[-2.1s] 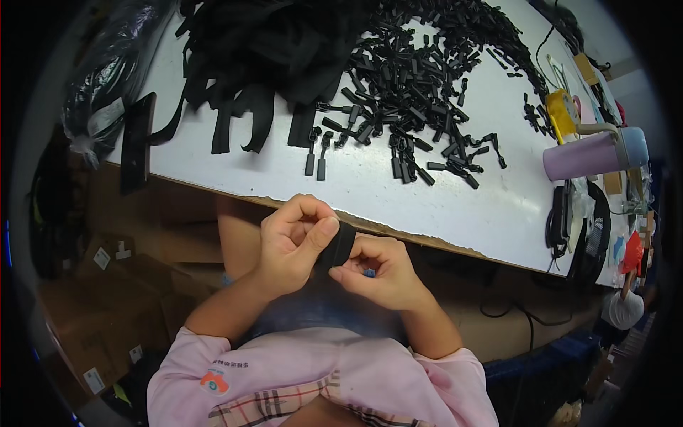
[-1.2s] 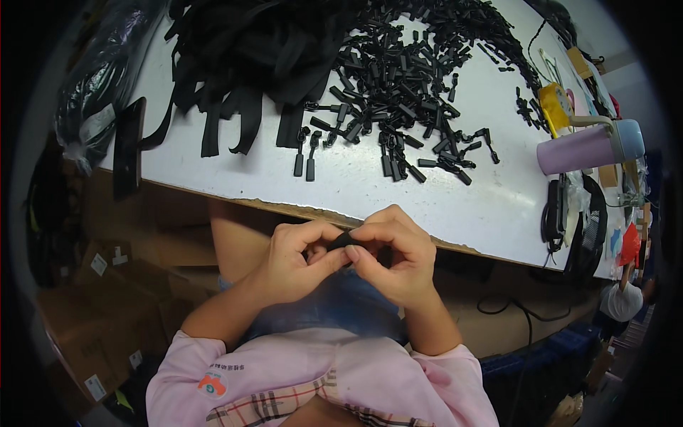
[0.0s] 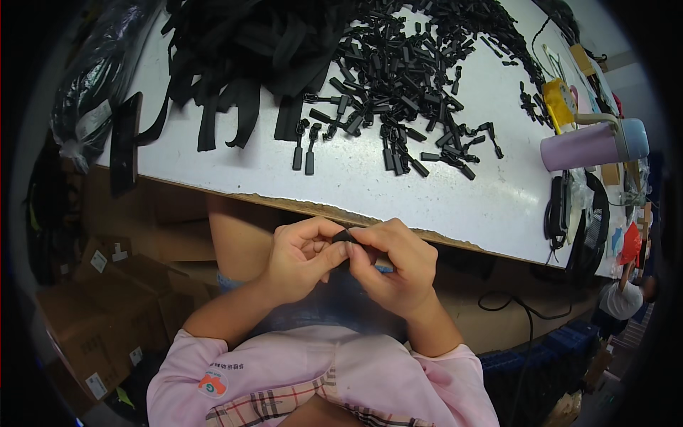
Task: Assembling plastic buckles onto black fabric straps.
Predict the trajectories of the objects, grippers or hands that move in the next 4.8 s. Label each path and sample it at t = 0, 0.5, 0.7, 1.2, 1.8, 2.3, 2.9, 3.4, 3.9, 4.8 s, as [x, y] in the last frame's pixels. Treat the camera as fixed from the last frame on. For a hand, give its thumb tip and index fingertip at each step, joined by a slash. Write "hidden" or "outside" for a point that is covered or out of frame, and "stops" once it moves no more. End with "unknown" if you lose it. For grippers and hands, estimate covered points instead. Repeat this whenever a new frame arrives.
black fabric strap: [344, 237] [339, 253] [329, 270] hidden hidden hidden hidden hidden hidden hidden
bundle of black fabric straps: hidden hidden hidden hidden [291, 18] [365, 48] [363, 4] outside [256, 4] [337, 214]
left hand: [345, 248]/[349, 239] [331, 255]/[328, 240] [321, 268]/[315, 258] [296, 212]/[289, 201] [234, 154]/[231, 150] [346, 57]/outside outside outside outside [354, 264]/[366, 239]
right hand: [356, 245]/[358, 232] [350, 257]/[349, 241] [340, 272]/[338, 256] [308, 256]/[322, 239] [302, 26]/[313, 25] [373, 52]/[375, 58] outside/[407, 6] outside outside [391, 167]/[376, 146]

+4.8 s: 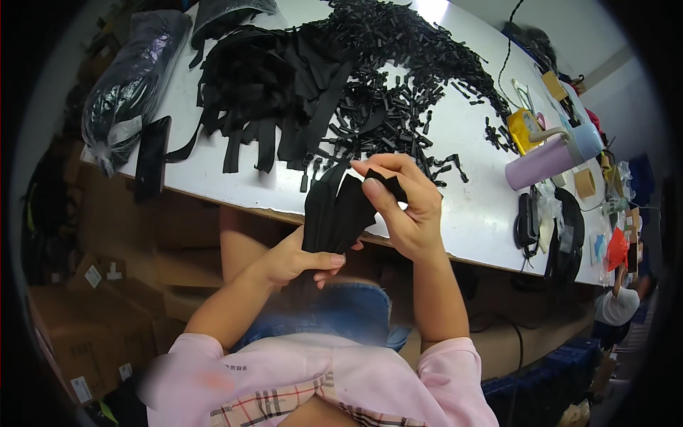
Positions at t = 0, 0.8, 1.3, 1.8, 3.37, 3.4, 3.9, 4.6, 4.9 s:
bundle of black fabric straps: [334, 219] [320, 211] [320, 212] [304, 213] [242, 195] [240, 194] [246, 184] [314, 215] [318, 222]
black fabric strap: [386, 187] [366, 222] [382, 223] [395, 225] hidden hidden hidden hidden hidden
left hand: [347, 260]/[356, 246] [317, 214]/[356, 209] [342, 234]/[350, 229] [324, 235]/[335, 232] [270, 201]/[274, 190] [265, 198]/[268, 190] [278, 208]/[277, 186] [334, 243]/[340, 240] [340, 258]/[343, 245]
right hand: [371, 180]/[361, 167] [341, 231]/[329, 213] [354, 219]/[355, 208] [458, 205]/[457, 210] [311, 166]/[314, 146] [313, 158]/[317, 137] [342, 257]/[332, 253] [381, 185]/[386, 157] [346, 237]/[346, 216]

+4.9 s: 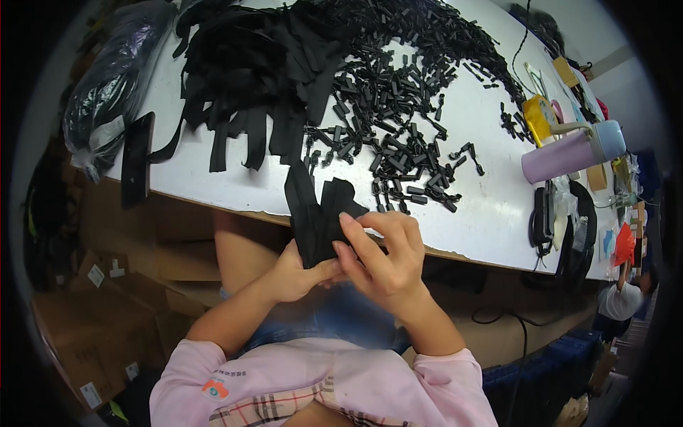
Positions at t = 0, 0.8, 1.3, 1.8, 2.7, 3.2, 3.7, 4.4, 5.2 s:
bundle of black fabric straps: [318, 226] [321, 290] [300, 216] [321, 224] [298, 235] [306, 228] [309, 232] [303, 218] [299, 234]
black buckle with pull tab: hidden hidden [398, 191] [354, 247] [351, 235] [350, 234] hidden hidden hidden
left hand: [344, 265]/[347, 249] [344, 274]/[350, 259] [331, 244]/[329, 232] [348, 262]/[349, 242] [345, 253]/[343, 230] [344, 257]/[350, 236] [338, 255]/[343, 234] [323, 243]/[326, 227] [340, 260]/[337, 239]
right hand: [350, 242]/[350, 221] [349, 262]/[346, 263] [405, 196]/[406, 187] [368, 250]/[362, 240] [352, 258]/[360, 243] [355, 253]/[355, 251] [349, 257]/[345, 258] [326, 252]/[332, 221] [350, 260]/[354, 262]

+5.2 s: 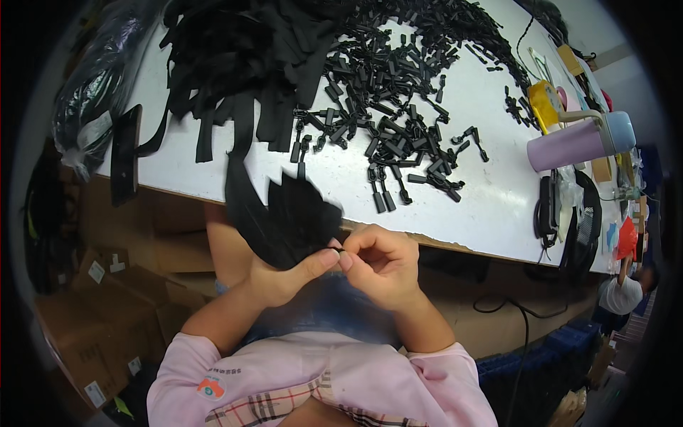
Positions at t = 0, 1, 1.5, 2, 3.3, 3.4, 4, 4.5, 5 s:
bundle of black fabric straps: [288, 226] [310, 215] [317, 213] [297, 214] [293, 209] [291, 212] [302, 204] [283, 226] [295, 203]
black buckle with pull tab: [403, 192] [359, 229] [345, 238] [347, 226] [342, 224] hidden hidden hidden hidden
black buckle with pull tab: [378, 197] [378, 197] [378, 197] [378, 197] [378, 197] [378, 197] [378, 197] [378, 197] [377, 180]
left hand: [333, 254]/[329, 231] [349, 243]/[350, 227] [345, 245]/[347, 229] [340, 235]/[340, 212] [330, 236]/[335, 217] [333, 237]/[336, 217] [325, 241]/[328, 232] [335, 259]/[326, 236] [325, 232]/[329, 221]
right hand: [344, 254]/[348, 255] [366, 239]/[372, 229] [359, 240]/[361, 234] [348, 238]/[357, 228] [342, 242]/[347, 237] [343, 241]/[348, 236] [325, 239]/[331, 224] [336, 251]/[337, 248] [376, 172]/[385, 167]

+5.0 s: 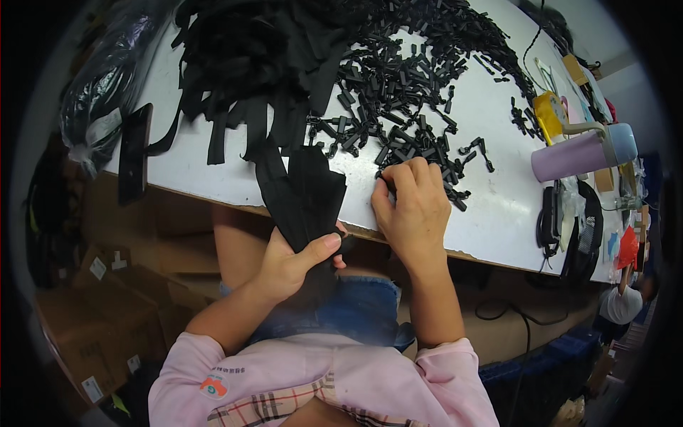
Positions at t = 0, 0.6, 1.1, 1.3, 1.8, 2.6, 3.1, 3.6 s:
bundle of black fabric straps: [306, 208] [323, 213] [322, 210] [322, 212] [325, 213] [304, 219] stops
black buckle with pull tab: [387, 188] [360, 243] [356, 245] [356, 246] [357, 249] [352, 229] hidden hidden
left hand: [336, 237]/[339, 227] [346, 250]/[350, 230] [346, 251]/[348, 226] [345, 251]/[349, 227] [347, 253]/[352, 231] [342, 251]/[348, 226] [342, 246]/[348, 222] [343, 244]/[336, 230]
right hand: [386, 180]/[394, 176] [371, 245]/[368, 234] [368, 249]/[364, 240] [369, 249]/[364, 242] [372, 251]/[365, 245] [362, 251]/[363, 247] [354, 251]/[352, 247] [344, 259]/[349, 246]

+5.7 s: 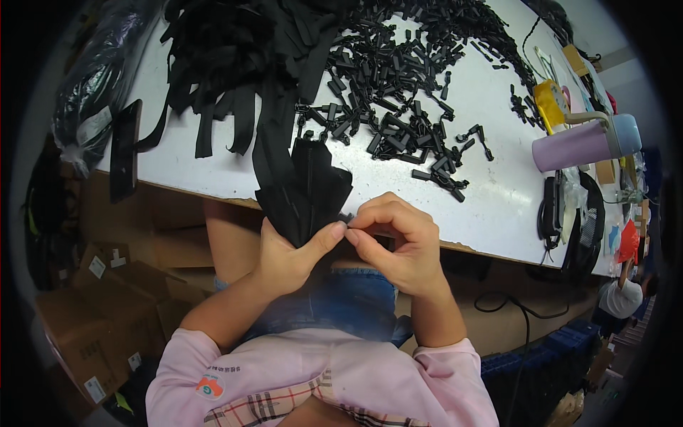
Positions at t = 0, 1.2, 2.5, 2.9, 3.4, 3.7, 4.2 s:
bundle of black fabric straps: [302, 201] [291, 202] [295, 217] [286, 209] [301, 201] [277, 207] [290, 198]
left hand: [340, 230]/[334, 200] [332, 231]/[334, 204] [333, 239]/[337, 214] [327, 231]/[329, 215] [325, 239]/[326, 220] [327, 245]/[323, 223] [317, 220]/[324, 211]
right hand: [356, 233]/[357, 226] [355, 230]/[358, 224] [348, 238]/[346, 235] [334, 247]/[342, 238] [322, 233]/[324, 213] [338, 240]/[334, 240] [369, 154]/[384, 151]

